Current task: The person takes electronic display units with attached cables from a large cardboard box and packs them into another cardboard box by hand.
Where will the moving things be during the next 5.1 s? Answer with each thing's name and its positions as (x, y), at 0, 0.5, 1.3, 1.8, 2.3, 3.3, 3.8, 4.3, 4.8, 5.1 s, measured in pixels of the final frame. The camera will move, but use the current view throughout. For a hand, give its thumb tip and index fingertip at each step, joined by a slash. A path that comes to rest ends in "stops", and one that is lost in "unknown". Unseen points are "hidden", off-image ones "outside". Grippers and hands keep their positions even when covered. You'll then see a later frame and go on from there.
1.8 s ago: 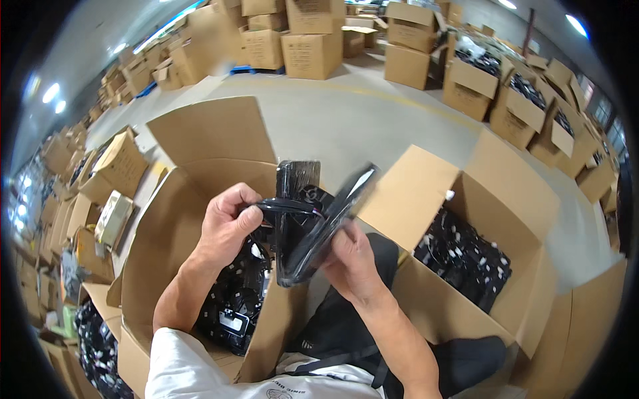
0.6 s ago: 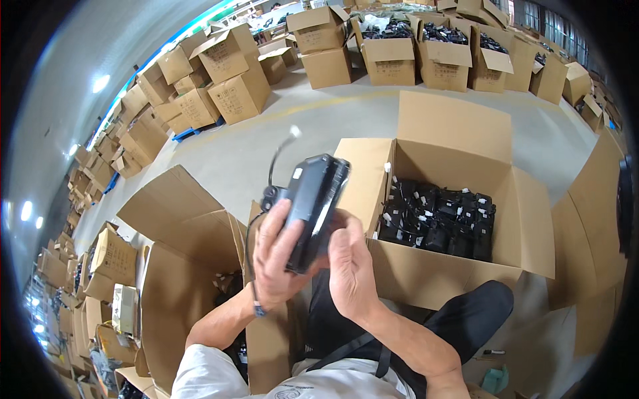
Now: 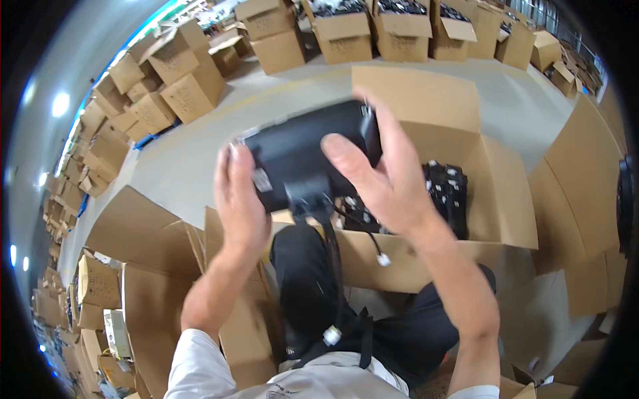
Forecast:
black display unit with cable: (310, 155) (427, 163) hidden hidden hidden hidden hidden hidden hidden hidden
black display unit with cable: hidden hidden hidden (228, 317) (245, 305) (147, 247) (174, 231) (214, 257) hidden hidden
black display unit with cable: hidden hidden hidden (246, 317) (260, 306) (170, 276) (212, 279) (213, 249) (222, 253) (250, 219)
left hand: (237, 147)/(249, 135) (321, 169)/(316, 153) (329, 208)/(323, 190) (206, 314)/(209, 319) (263, 310)/(243, 315) (177, 285)/(172, 272) (173, 260)/(179, 247) (196, 247)/(215, 238) (229, 242)/(236, 228) (214, 202)/(246, 200)
right hand: (337, 139)/(357, 102) (443, 173)/(437, 140) (433, 241)/(438, 238) (444, 223)/(447, 227) (446, 222)/(452, 225) (207, 292)/(201, 254) (219, 248)/(216, 239) (206, 190)/(184, 177) (214, 215)/(203, 190) (299, 208)/(272, 190)

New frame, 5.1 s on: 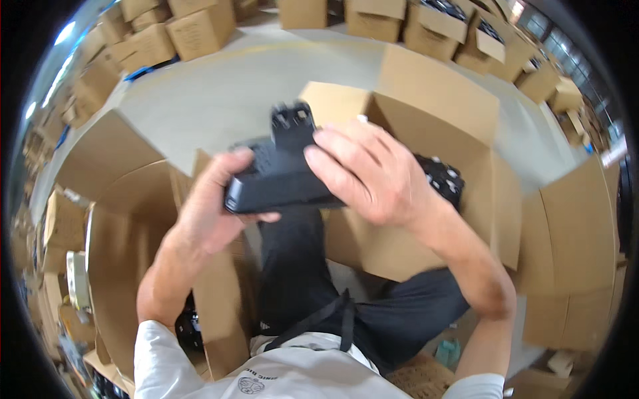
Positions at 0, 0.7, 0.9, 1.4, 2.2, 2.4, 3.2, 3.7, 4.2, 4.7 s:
black display unit with cable: (285, 178) (448, 187) (448, 245) (430, 246) hidden hidden hidden hidden hidden hidden
left hand: (230, 146)/(268, 153) (387, 202)/(397, 191) (388, 222)/(390, 219) (380, 219)/(384, 211) (380, 228)/(390, 217) (383, 229)/(393, 216) (384, 209)/(384, 205) (178, 291)/(173, 291) (214, 302)/(203, 300) (145, 274)/(151, 287)
right hand: (338, 178)/(320, 149) (462, 193)/(463, 178) (456, 242)/(452, 236) (431, 244)/(431, 238) (354, 170)/(353, 160) (359, 161)/(359, 152) (377, 217)/(368, 209) (421, 216)/(423, 220) (421, 218)/(426, 220) (426, 214)/(427, 216)

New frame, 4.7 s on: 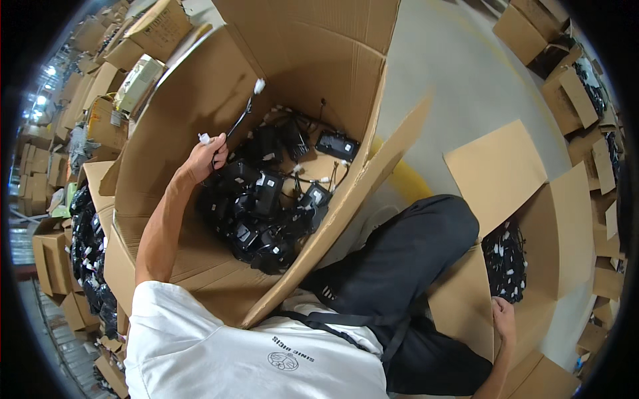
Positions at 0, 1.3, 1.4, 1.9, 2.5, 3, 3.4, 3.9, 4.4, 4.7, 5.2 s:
black display unit with cable: (236, 180) (541, 294) (570, 308) (571, 358) (520, 293) (507, 274) (497, 345) (528, 225) (495, 205) hidden hidden
black display unit with cable: hidden (494, 299) (520, 307) (549, 283) (518, 270) (509, 250) (504, 334) (525, 214) hidden hidden hidden
left hand: (227, 135)/(222, 152) (585, 313)/(603, 272) (605, 226)/(596, 217) (552, 278)/(550, 286) (521, 286)/(516, 286) (496, 298)/(499, 269) (490, 342)/(497, 326) (516, 261)/(515, 257) (515, 273)/(511, 252) (516, 273)/(513, 259) (243, 116)/(243, 116)
right hand: (493, 301)/(490, 301) (586, 290)/(572, 278) unknown

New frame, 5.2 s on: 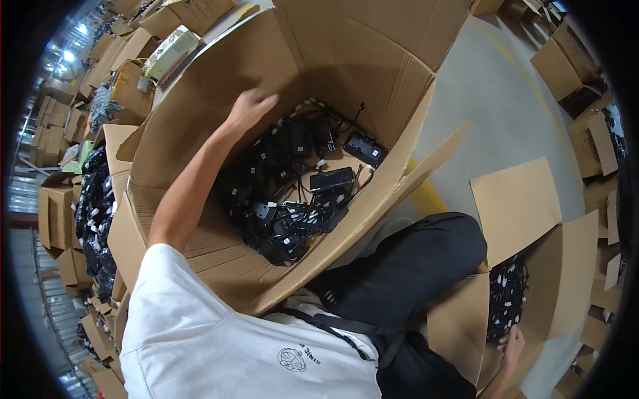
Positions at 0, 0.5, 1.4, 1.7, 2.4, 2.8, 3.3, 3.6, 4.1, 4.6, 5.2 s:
black display unit with cable: hidden hidden (550, 87) (582, 173) (555, 291) (537, 312) hidden hidden hidden hidden hidden
black display unit with cable: hidden hidden (496, 215) (533, 283) (562, 304) (552, 313) (545, 314) (574, 300) (522, 272) hidden hidden
left hand: (281, 102)/(280, 101) (265, 178)/(248, 157) (526, 24)/(519, 51) (595, 160)/(581, 153) (565, 262)/(563, 289) (565, 281)/(559, 285) (558, 295)/(556, 279) (575, 266)/(566, 276) (563, 247)/(545, 228) (560, 261)/(553, 245) (311, 92)/(311, 89)
right hand: (513, 325)/(507, 327) (498, 336)/(494, 337) (459, 289)/(526, 221) (540, 297)/(545, 289) (558, 332)/(560, 317) (548, 335)/(555, 321) (550, 338)/(560, 326) (571, 305)/(573, 293) (526, 274)/(520, 271) (515, 268)/(510, 275) (490, 338)/(490, 339)

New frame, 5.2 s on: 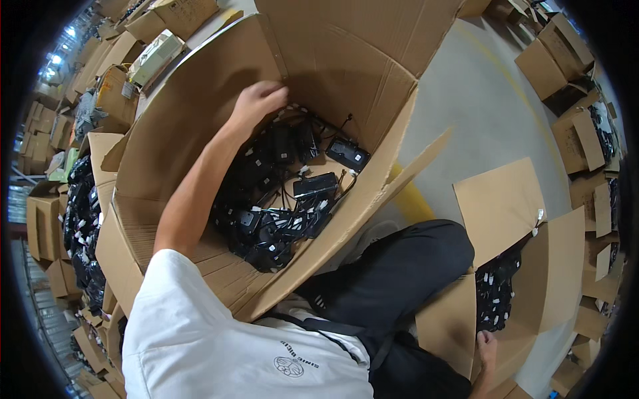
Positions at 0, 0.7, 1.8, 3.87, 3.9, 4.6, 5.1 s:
black display unit with cable: hidden (256, 146) (537, 268) (571, 322) (566, 320) (500, 284) hidden
black display unit with cable: (315, 186) (315, 186) (315, 182) (575, 292) (570, 294) (494, 276) hidden
left hand: (287, 100)/(287, 97) (254, 146)/(263, 142) (308, 187)/(298, 185) (528, 338)/(531, 321) (522, 334)/(523, 320) (529, 269)/(521, 263) (527, 270)/(521, 258)
right hand: (480, 331)/(480, 332) (484, 328)/(482, 327) (545, 302)/(548, 281) (566, 349)/(565, 331) (562, 343)/(560, 327) (501, 291)/(494, 286) (497, 288)/(488, 293)

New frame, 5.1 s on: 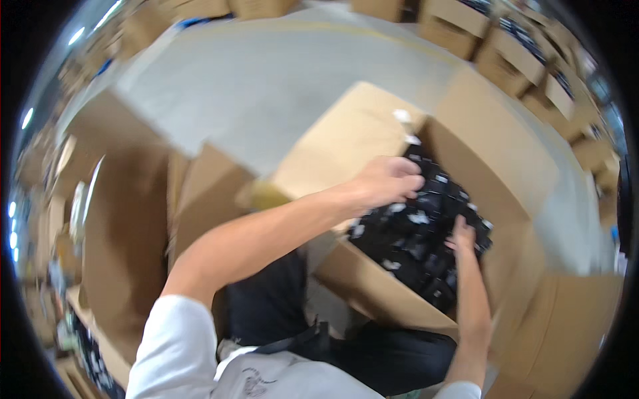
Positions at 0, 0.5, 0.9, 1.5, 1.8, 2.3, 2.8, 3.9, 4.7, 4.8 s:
black display unit with cable: hidden hidden hidden (152, 223) (191, 210) (220, 158) (312, 133) (546, 202) (480, 229) (479, 228)
black display unit with cable: hidden hidden hidden hidden hidden (184, 255) (128, 154) (532, 201) (475, 228) (474, 227)
left hand: (425, 187)/(419, 178) (172, 230)/(173, 236) (215, 301)/(200, 285) (132, 227)/(141, 190) (203, 263)/(205, 269) (178, 269)/(177, 259) (110, 178)/(135, 160) (506, 138)/(507, 159) (461, 173)/(461, 188) (461, 173)/(462, 187)
right hand: (462, 216)/(460, 226) (455, 274)/(455, 280) (455, 283)/(459, 281) (165, 231)/(179, 182) (191, 206)/(212, 179) (221, 196)/(258, 133) (349, 162)/(388, 124) (604, 224)/(590, 190) (491, 236)/(481, 237) (488, 236)/(477, 238)

